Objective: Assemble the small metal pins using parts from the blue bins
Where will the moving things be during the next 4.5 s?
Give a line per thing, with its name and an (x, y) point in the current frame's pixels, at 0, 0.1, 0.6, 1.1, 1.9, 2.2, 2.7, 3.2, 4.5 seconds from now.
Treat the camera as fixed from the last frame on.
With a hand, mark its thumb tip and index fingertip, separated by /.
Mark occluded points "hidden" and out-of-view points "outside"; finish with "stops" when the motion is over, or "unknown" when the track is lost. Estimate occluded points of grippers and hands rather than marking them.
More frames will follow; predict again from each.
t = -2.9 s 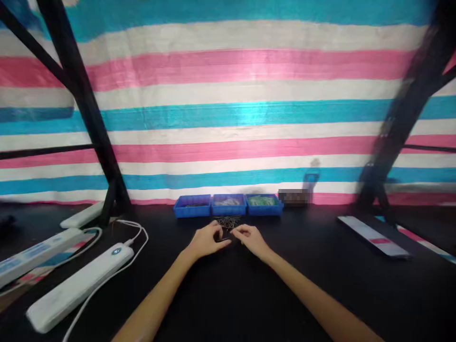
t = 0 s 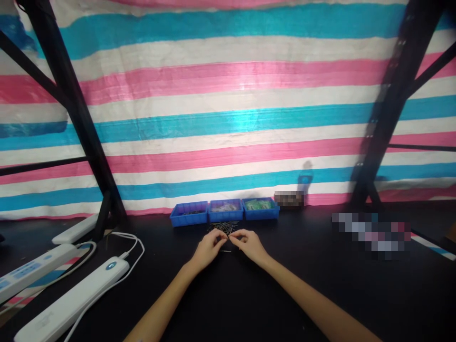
small metal pin: (226, 251) (226, 251) (231, 255) (227, 244) (229, 236) (210, 226) (195, 214) hidden hidden
left hand: (226, 238)/(227, 239) (225, 237)/(227, 237) (230, 263)/(225, 255) (226, 247)/(226, 245) (228, 238)/(227, 239) (210, 222)/(207, 223) (195, 217)/(194, 212) (224, 231)/(225, 223) (227, 233)/(227, 234)

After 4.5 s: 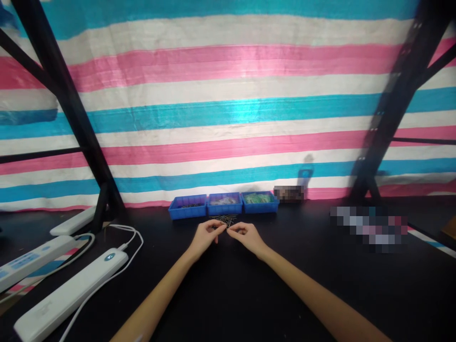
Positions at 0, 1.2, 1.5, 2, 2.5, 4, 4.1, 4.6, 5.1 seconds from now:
small metal pin: (227, 227) (188, 207) hidden hidden hidden hidden hidden hidden hidden
left hand: (226, 226)/(226, 227) (188, 209)/(185, 205) (192, 208)/(190, 203) (225, 237)/(228, 227) (225, 235)/(229, 228) (222, 232)/(223, 233) (223, 233)/(223, 234) (223, 233)/(224, 236) (225, 232)/(227, 231)

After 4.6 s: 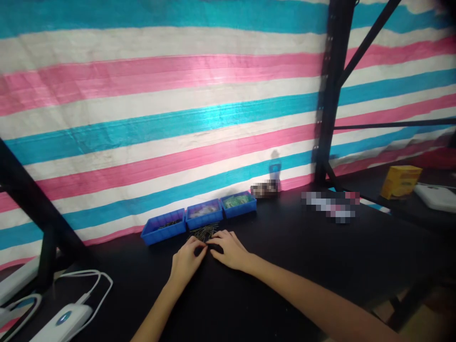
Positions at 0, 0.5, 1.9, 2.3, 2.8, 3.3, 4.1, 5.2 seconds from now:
small metal pin: hidden (208, 244) (208, 243) (208, 241) (210, 238) (208, 237) (169, 229) hidden
left hand: (206, 247)/(207, 250) (207, 245)/(210, 243) (209, 242)/(213, 245) (207, 240)/(208, 247) (207, 240)/(208, 240) (206, 238)/(206, 240) (169, 231)/(169, 227) (161, 248)/(159, 247)
right hand: (212, 252)/(207, 243) (213, 250)/(207, 245) (211, 248)/(207, 241) (211, 243)/(213, 246) (214, 238)/(213, 238) (212, 240)/(211, 243) (213, 236)/(212, 239) (213, 240)/(212, 242)

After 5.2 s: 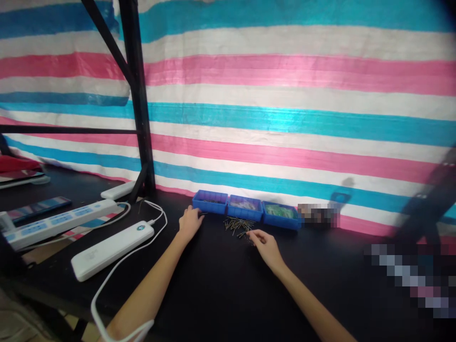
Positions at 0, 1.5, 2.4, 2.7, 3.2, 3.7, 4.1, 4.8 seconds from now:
small metal pin: hidden (246, 234) (212, 196) hidden hidden hidden hidden hidden
left hand: (203, 216)/(201, 214) (248, 233)/(246, 233) (213, 199)/(212, 196) (211, 194)/(212, 192) (241, 232)/(242, 228) (241, 235)/(243, 236) (241, 234)/(243, 234) (249, 233)/(249, 232)

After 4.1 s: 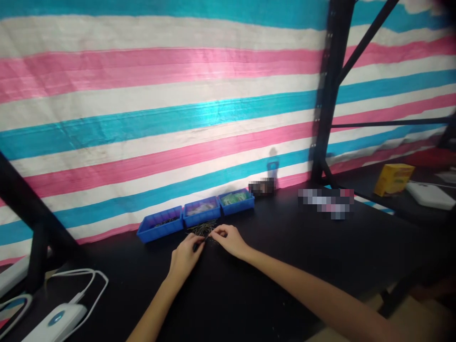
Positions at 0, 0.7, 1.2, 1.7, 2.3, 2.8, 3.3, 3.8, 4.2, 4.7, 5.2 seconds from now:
small metal pin: (207, 237) (209, 235) (207, 238) (211, 237) (167, 221) hidden hidden hidden hidden hidden hidden
left hand: (203, 243)/(206, 241) (208, 238)/(210, 237) (206, 236)/(206, 237) (211, 239)/(209, 239) (168, 227)/(165, 221) (170, 226)/(166, 215) (204, 247)/(210, 242) (202, 244)/(202, 245) (206, 241)/(207, 242) (207, 239)/(207, 241) (204, 236)/(205, 235)
right hand: (213, 234)/(211, 236) (213, 233)/(211, 236) (208, 245)/(207, 243) (212, 231)/(210, 236) (212, 232)/(210, 237) (213, 233)/(211, 238) (215, 240)/(212, 230) (211, 247)/(207, 237) (212, 240)/(209, 240) (212, 234)/(211, 234) (211, 236)/(211, 239)

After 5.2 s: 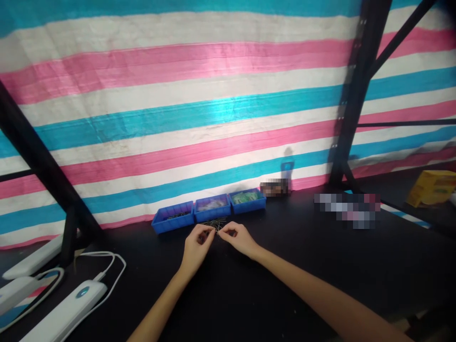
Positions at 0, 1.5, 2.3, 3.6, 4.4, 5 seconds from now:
small metal pin: (217, 231) (195, 262) (213, 246) (217, 238) stops
left hand: (214, 232)/(215, 231) (199, 241)/(200, 233) (212, 247)/(209, 249) (219, 242)/(219, 239) (215, 236)/(216, 237) (214, 233)/(213, 235)

